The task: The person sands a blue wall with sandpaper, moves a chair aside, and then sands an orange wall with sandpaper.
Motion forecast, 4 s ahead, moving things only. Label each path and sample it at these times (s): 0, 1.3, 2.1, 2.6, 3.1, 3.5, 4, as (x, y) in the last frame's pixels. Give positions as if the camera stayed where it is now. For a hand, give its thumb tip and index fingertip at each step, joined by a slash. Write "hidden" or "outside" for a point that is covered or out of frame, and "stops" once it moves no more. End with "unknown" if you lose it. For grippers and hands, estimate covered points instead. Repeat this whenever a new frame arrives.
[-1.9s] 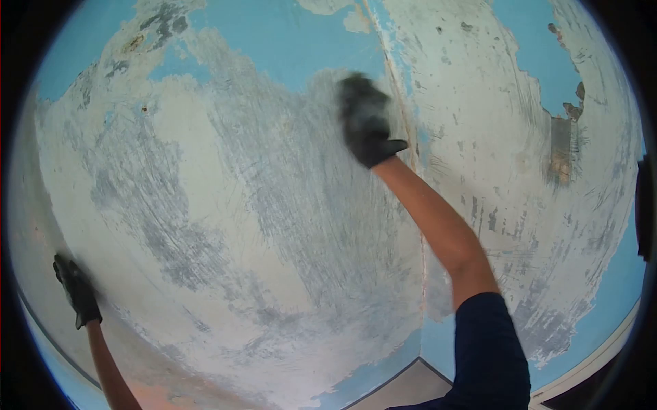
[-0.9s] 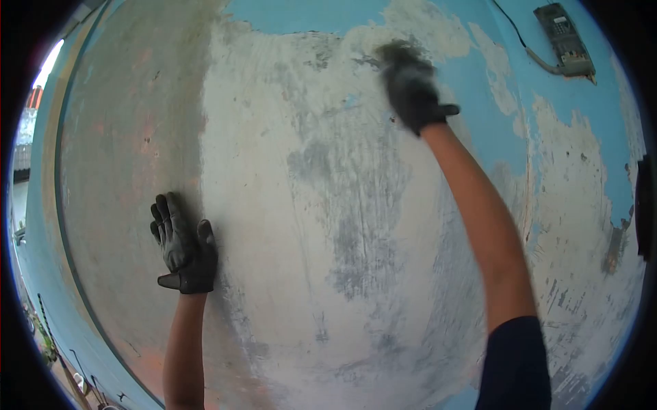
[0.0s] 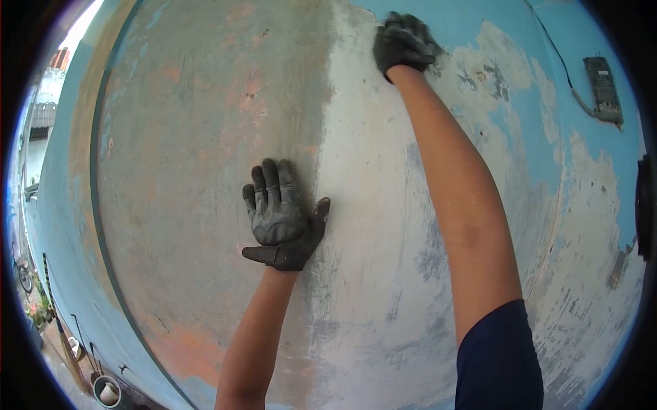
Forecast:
gray-green sanding cloth: (419, 41) (512, 126) (531, 132) (531, 143) (529, 108) (547, 89) (490, 44)
left hand: (318, 202)/(280, 164) (314, 202)/(292, 162) (480, 272)/(467, 242) (507, 278)/(496, 252) (476, 290)/(466, 258) (481, 290)/(467, 258) (483, 292)/(465, 260)
right hand: (372, 28)/(385, 14) (494, 144)/(495, 123) (537, 145)/(539, 131) (539, 151)/(541, 135) (540, 114)/(543, 103) (536, 90)/(537, 82) (507, 51)/(511, 42)

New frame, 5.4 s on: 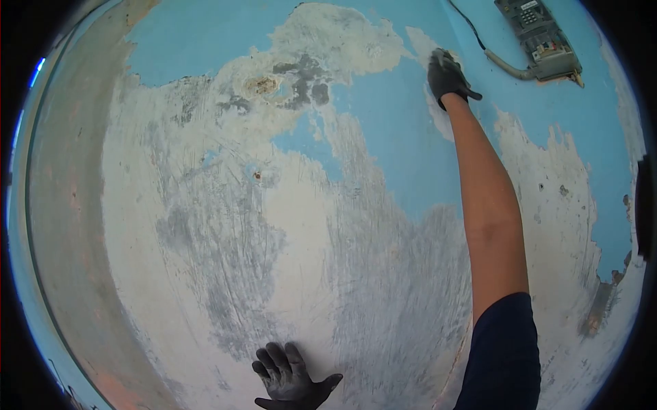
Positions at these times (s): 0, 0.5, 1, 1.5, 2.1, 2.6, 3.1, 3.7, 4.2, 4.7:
gray-green sanding cloth: (446, 61) (346, 19) (422, 42) (343, 48) (121, 167) (180, 282) (489, 169) (507, 191) (514, 153) (532, 181)
right hand: (418, 55)/(418, 47) (339, 31)/(346, 25) (405, 48)/(407, 43) (298, 71)/(302, 60) (115, 180)/(120, 170) (172, 275)/(174, 282) (472, 188)/(471, 184) (519, 173)/(515, 160) (507, 181)/(501, 160) (540, 198)/(521, 184)

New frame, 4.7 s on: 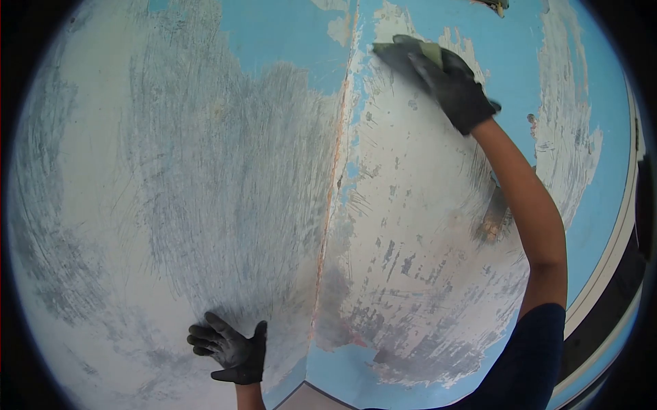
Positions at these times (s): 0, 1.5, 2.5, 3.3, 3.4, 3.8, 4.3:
gray-green sanding cloth: (421, 54) (406, 109) (380, 94) (384, 143) (399, 80) (369, 79) (379, 91)
left hand: (259, 327)/(204, 317) (253, 254)/(253, 258) (248, 266)/(251, 260) (249, 266)/(251, 261) (250, 266)/(252, 261) stops
right hand: (427, 77)/(406, 53) (415, 75)/(410, 67) (387, 74)/(385, 65) (390, 114)/(391, 103) (391, 103)/(394, 94) (378, 59)/(377, 54) (369, 114)/(370, 104)

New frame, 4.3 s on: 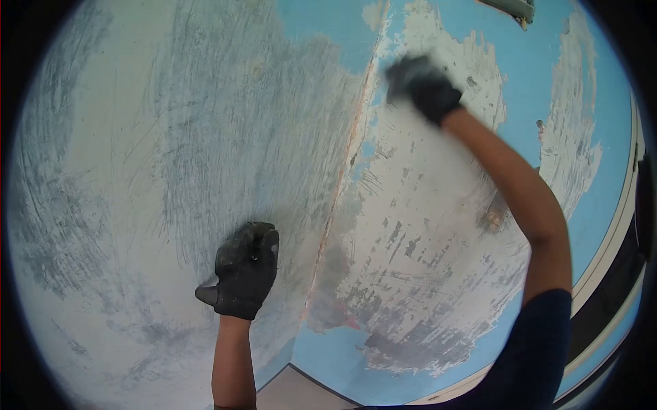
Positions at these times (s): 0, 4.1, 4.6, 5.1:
gray-green sanding cloth: (407, 77) outside (305, 320) (493, 145)
left hand: (266, 235)/(269, 234) outside/(320, 399) (313, 318)/(304, 315) (478, 179)/(481, 156)
right hand: (395, 97)/(395, 88) outside (393, 370)/(382, 370) (449, 350)/(437, 351)

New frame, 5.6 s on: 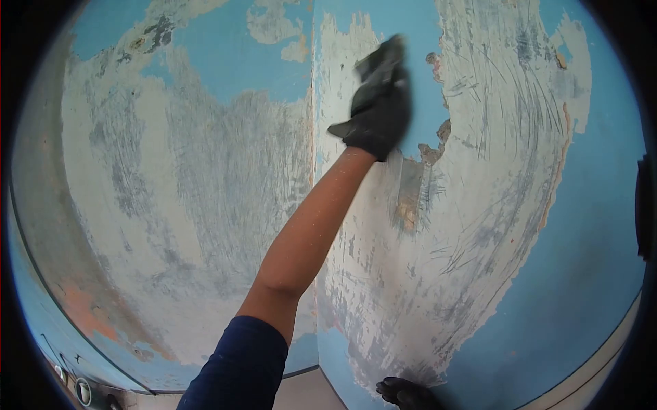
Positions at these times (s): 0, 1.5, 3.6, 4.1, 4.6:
gray-green sanding cloth: (382, 61) (330, 77) (358, 204) (415, 229) (437, 331)
left hand: (392, 86)/(387, 70) (340, 76)/(343, 81) (369, 225)/(363, 211) (370, 226)/(386, 215) (358, 292)/(383, 281)
right hand: (402, 391)/(389, 381) (395, 405)/(383, 393) (387, 406)/(380, 390) stops

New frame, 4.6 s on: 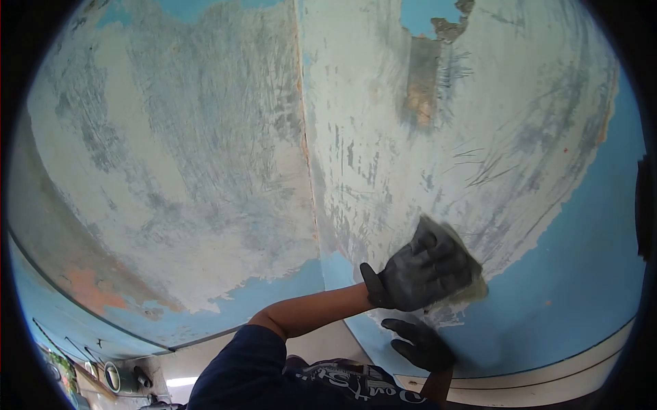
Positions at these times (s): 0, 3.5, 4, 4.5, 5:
gray-green sanding cloth: (452, 260) (354, 273) (368, 265) (391, 273) (396, 376)
left hand: (361, 211)/(389, 197) (364, 288)/(369, 287) (378, 300)/(370, 289) (389, 310)/(386, 296) (388, 381)/(400, 361)
right hand: (396, 345)/(389, 325) (420, 359)/(405, 337) (414, 364)/(407, 340) (412, 364)/(403, 348) (407, 364)/(378, 366)

